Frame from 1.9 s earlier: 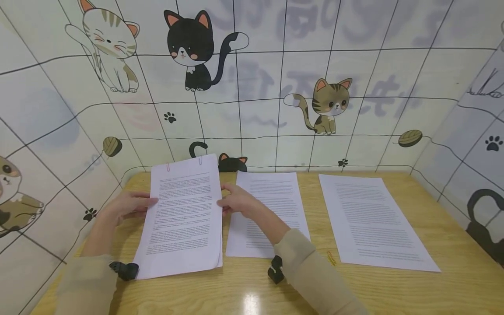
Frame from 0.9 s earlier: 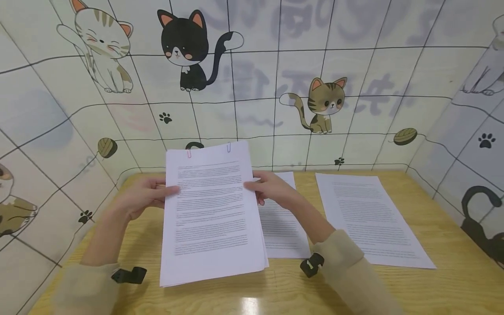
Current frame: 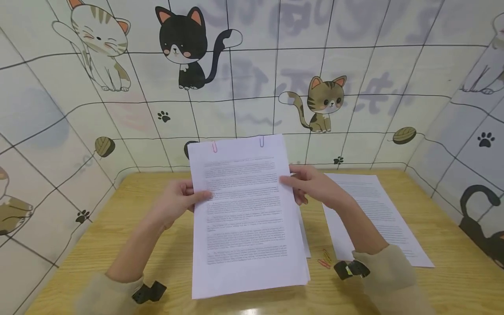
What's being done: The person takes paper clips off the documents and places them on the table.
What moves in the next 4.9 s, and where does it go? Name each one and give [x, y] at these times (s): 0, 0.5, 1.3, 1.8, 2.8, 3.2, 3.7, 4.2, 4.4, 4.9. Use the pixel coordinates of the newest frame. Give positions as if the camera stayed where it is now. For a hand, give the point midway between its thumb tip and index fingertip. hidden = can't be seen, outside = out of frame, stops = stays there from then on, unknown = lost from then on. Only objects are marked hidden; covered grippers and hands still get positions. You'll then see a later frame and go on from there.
stack of printed white pages: [246, 212] [265, 218] [271, 224] [270, 227] [272, 228] [266, 224] [261, 219] stops
blue paper clip: [261, 142] [286, 150] [300, 160] [303, 166] [306, 166] [323, 156] [324, 169] [319, 189] [320, 198] [316, 219]
pink paper clip: [214, 147] [237, 155] [250, 159] [253, 163] [257, 163] [249, 161] [240, 158] stops
left hand: [215, 195] [234, 201] [242, 202] [242, 204] [245, 202] [240, 201] [234, 198] stops
right hand: [282, 182] [304, 188] [317, 161] [311, 162] [315, 159] [330, 151] [328, 164] [322, 188] [321, 196] [319, 218]

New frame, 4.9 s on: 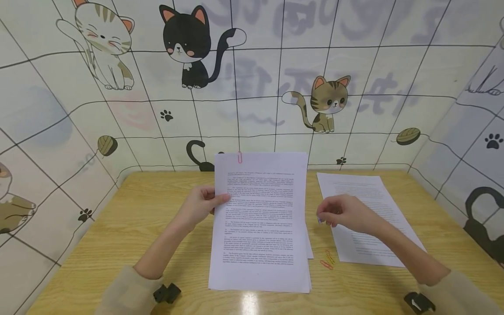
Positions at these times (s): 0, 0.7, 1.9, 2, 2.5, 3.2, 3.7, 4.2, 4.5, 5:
blue paper clip: [320, 220] [318, 241] [319, 248] stops
right hand: [322, 219] [320, 239] [334, 192] [334, 187] [325, 171] [304, 156] [283, 151] [255, 153] [248, 156] [247, 156]

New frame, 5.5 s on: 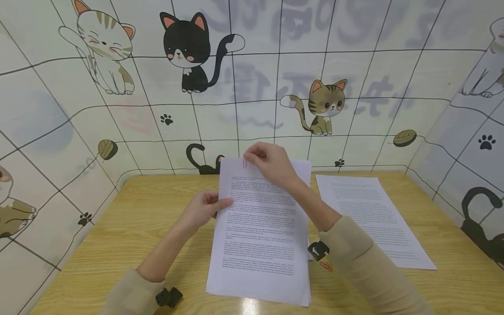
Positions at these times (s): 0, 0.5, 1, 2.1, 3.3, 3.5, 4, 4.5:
pink paper clip: [245, 162] [252, 152] [264, 150] [301, 174] [319, 222] [317, 231] [318, 240] [320, 243]
right hand: [248, 156] [257, 146] [266, 144] [303, 170] [320, 221] [322, 229] [322, 236] [321, 215]

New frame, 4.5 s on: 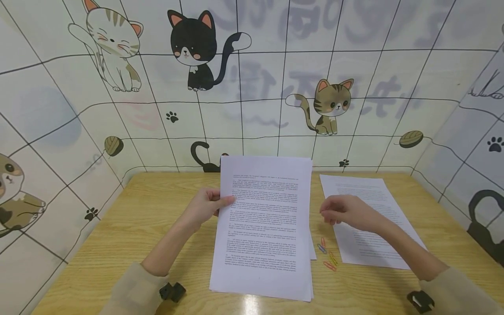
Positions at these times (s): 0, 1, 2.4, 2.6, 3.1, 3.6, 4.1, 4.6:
stack of printed white pages: [263, 223] [264, 219] [254, 194] [244, 191] [225, 189] [208, 193] [194, 196] [186, 201]
left hand: [237, 201] [238, 198] [220, 187] [212, 183] [196, 178] [182, 178] [171, 180] [165, 184]
right hand: [325, 215] [310, 205] [294, 175] [284, 175] [263, 184] [246, 189] [232, 192] [223, 196]

